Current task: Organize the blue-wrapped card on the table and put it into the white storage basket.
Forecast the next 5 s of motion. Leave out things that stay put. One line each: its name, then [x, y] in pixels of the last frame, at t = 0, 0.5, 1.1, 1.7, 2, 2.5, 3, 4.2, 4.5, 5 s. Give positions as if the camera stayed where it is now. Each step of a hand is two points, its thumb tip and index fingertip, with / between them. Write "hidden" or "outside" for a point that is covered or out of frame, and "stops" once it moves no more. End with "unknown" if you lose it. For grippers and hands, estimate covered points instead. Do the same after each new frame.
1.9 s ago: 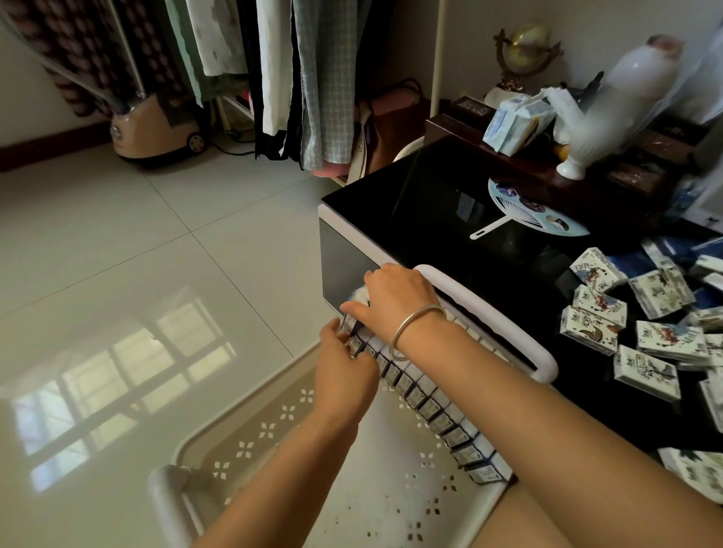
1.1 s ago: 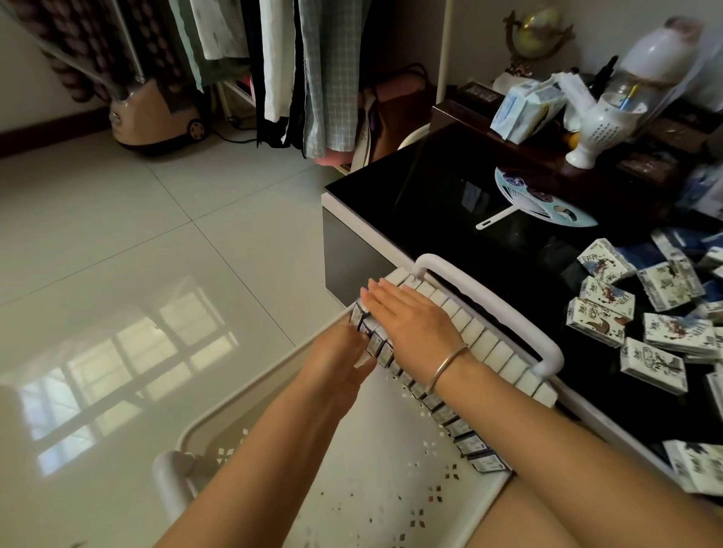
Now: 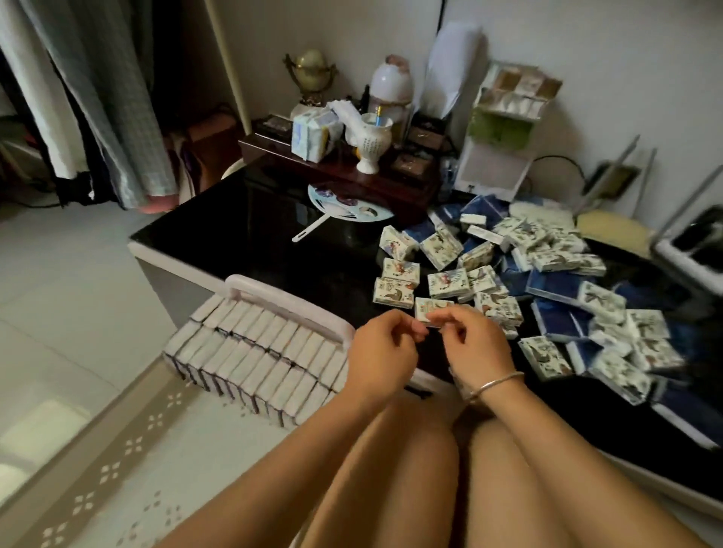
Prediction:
blue-wrapped card pack: [554, 285] [554, 285] [548, 270] [381, 291] [288, 337] [212, 417] [276, 466] stops
blue-wrapped card pack: [559, 320] [559, 320] [568, 308] [432, 321] [333, 364] [257, 442] [298, 466] [297, 472] stops
blue-wrapped card pack: [583, 355] [583, 355] [583, 355] [583, 355] [583, 355] [583, 355] [583, 355] [583, 355] [583, 355] [603, 355]
blue-wrapped card pack: [687, 414] [687, 414] [687, 414] [687, 414] [687, 414] [687, 414] [687, 414] [687, 414] [671, 401] [661, 411]
left hand: [402, 340]/[426, 336] [537, 297]/[551, 289] [543, 284]/[531, 255] [360, 293]/[385, 299] [263, 340]/[295, 344] [205, 386]/[181, 431] [270, 431]/[267, 470] [484, 406]/[491, 405] [579, 378]/[593, 343] [581, 368]/[587, 346]
right hand: [451, 325]/[427, 317] [551, 323]/[566, 319] [552, 323]/[585, 301] [443, 316]/[420, 322] [336, 371]/[330, 367] [240, 472]/[270, 375] [268, 503]/[293, 433] [500, 374]/[505, 356] [671, 432]/[692, 385] [661, 434]/[682, 411]

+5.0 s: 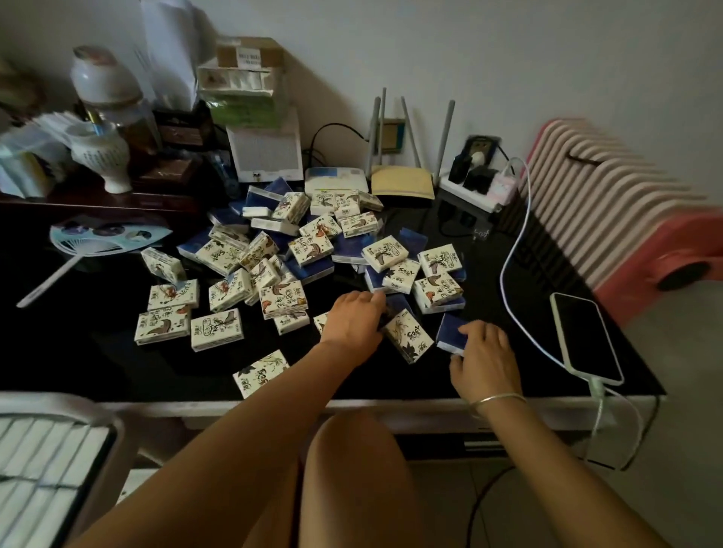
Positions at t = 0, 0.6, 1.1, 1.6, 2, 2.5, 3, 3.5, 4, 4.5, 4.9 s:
blue-wrapped card pack: [394, 305] [204, 371] outside outside outside outside outside stops
blue-wrapped card pack: [455, 334] [293, 349] [7, 474] outside outside outside outside stops
blue-wrapped card pack: hidden hidden hidden hidden hidden hidden hidden hidden hidden [224, 217] [137, 239]
blue-wrapped card pack: [264, 199] [264, 199] [264, 199] [264, 199] [264, 199] [264, 199] [264, 199] [264, 199] [259, 198] [257, 192] [195, 224]
left hand: [378, 326]/[379, 302] [212, 390]/[186, 352] outside outside outside outside outside [185, 314]/[202, 306] [209, 224]/[229, 199] [220, 216]/[228, 208] [126, 241]/[145, 246]
right hand: [453, 357]/[463, 330] [306, 320]/[282, 353] outside/[29, 467] outside outside outside outside [245, 308]/[235, 298] [275, 201]/[250, 173] [259, 198]/[263, 189] [187, 221]/[197, 188]

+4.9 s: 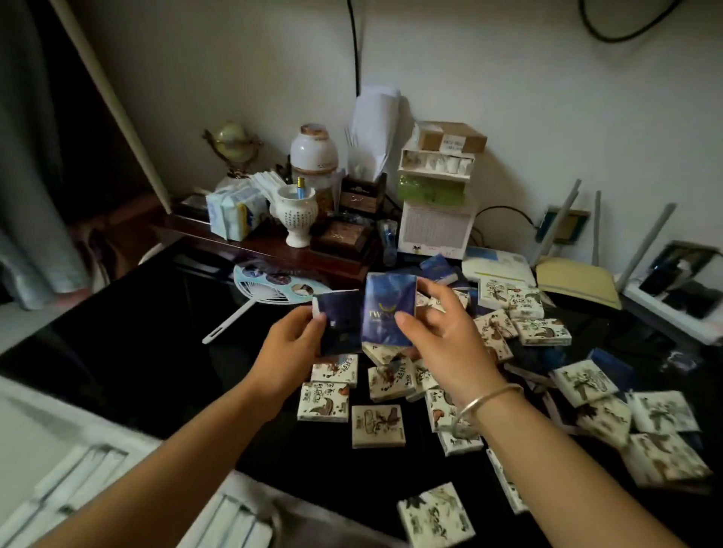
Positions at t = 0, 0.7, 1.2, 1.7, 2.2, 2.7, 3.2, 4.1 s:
blue-wrapped card pack: [338, 318] outside outside outside outside outside outside outside
blue-wrapped card pack: [389, 308] outside outside outside outside outside stops
left hand: [322, 313]/[336, 321] outside outside outside outside outside [247, 475]/[256, 488] [365, 327]/[356, 303]
right hand: [395, 313]/[407, 277] outside/[196, 537] outside outside outside outside [283, 474]/[249, 455] [419, 332]/[427, 301]

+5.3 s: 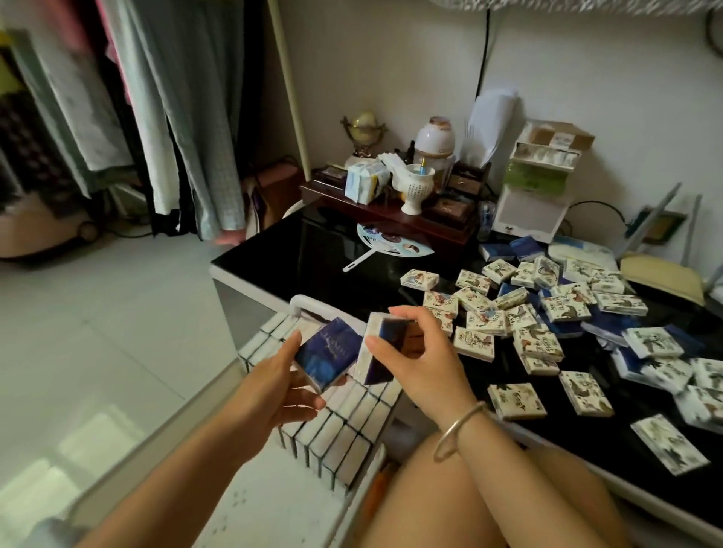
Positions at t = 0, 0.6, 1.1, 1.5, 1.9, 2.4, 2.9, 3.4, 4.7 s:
blue-wrapped card pack: [329, 353] [276, 382] [255, 395] [246, 391] [222, 387] [261, 398] [265, 388] [264, 392] hidden
blue-wrapped card pack: [382, 347] [319, 375] [324, 389] [305, 373] [269, 385] [270, 401] stops
left hand: [301, 330]/[330, 362] [286, 378]/[295, 383] [257, 390]/[264, 379] [248, 379]/[254, 380] [224, 386]/[225, 368] [260, 396]/[261, 393] [255, 381]/[259, 390] [252, 379]/[248, 390] [496, 253]/[498, 241]
right hand: [366, 339]/[385, 315] [291, 381]/[320, 330] [318, 359]/[314, 359] [314, 359]/[312, 339] [273, 372]/[285, 353] [282, 374]/[280, 378] [267, 402]/[287, 374] [300, 381]/[304, 364] [527, 247]/[546, 244]

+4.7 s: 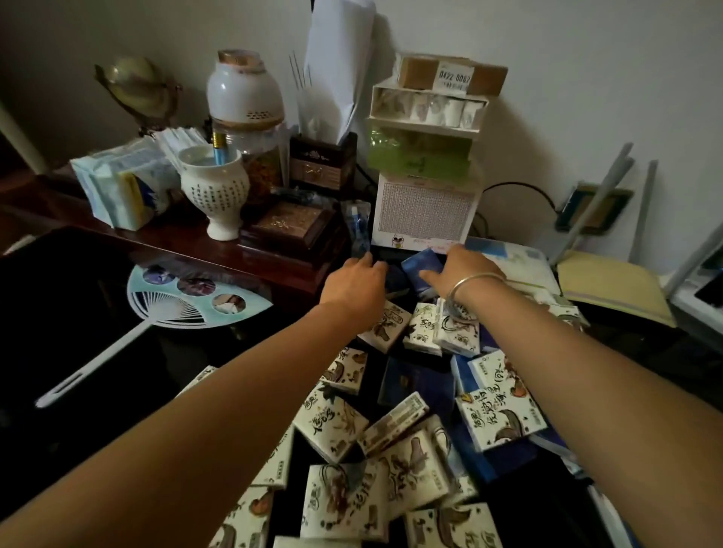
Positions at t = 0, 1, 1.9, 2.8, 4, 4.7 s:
blue-wrapped card pack: [424, 271] outside hidden hidden hidden hidden
blue-wrapped card pack: [404, 382] hidden hidden hidden hidden [407, 361]
blue-wrapped card pack: [497, 454] hidden hidden hidden hidden [465, 419]
left hand: [378, 287]/[381, 262] outside unknown
right hand: [426, 267]/[454, 256] outside outside outside outside [486, 469]/[466, 395]

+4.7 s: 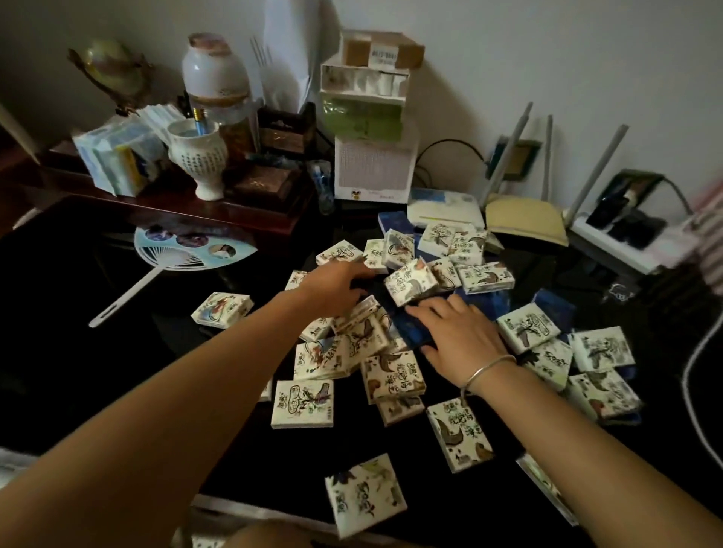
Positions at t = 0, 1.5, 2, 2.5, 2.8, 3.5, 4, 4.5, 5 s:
blue-wrapped card pack: [368, 287] hidden hidden outside outside outside outside outside outside
blue-wrapped card pack: [413, 325] outside outside outside outside outside outside outside outside
left hand: [360, 289]/[373, 274] outside outside outside outside outside outside outside outside
right hand: [417, 340]/[404, 296] outside outside outside outside outside outside outside outside

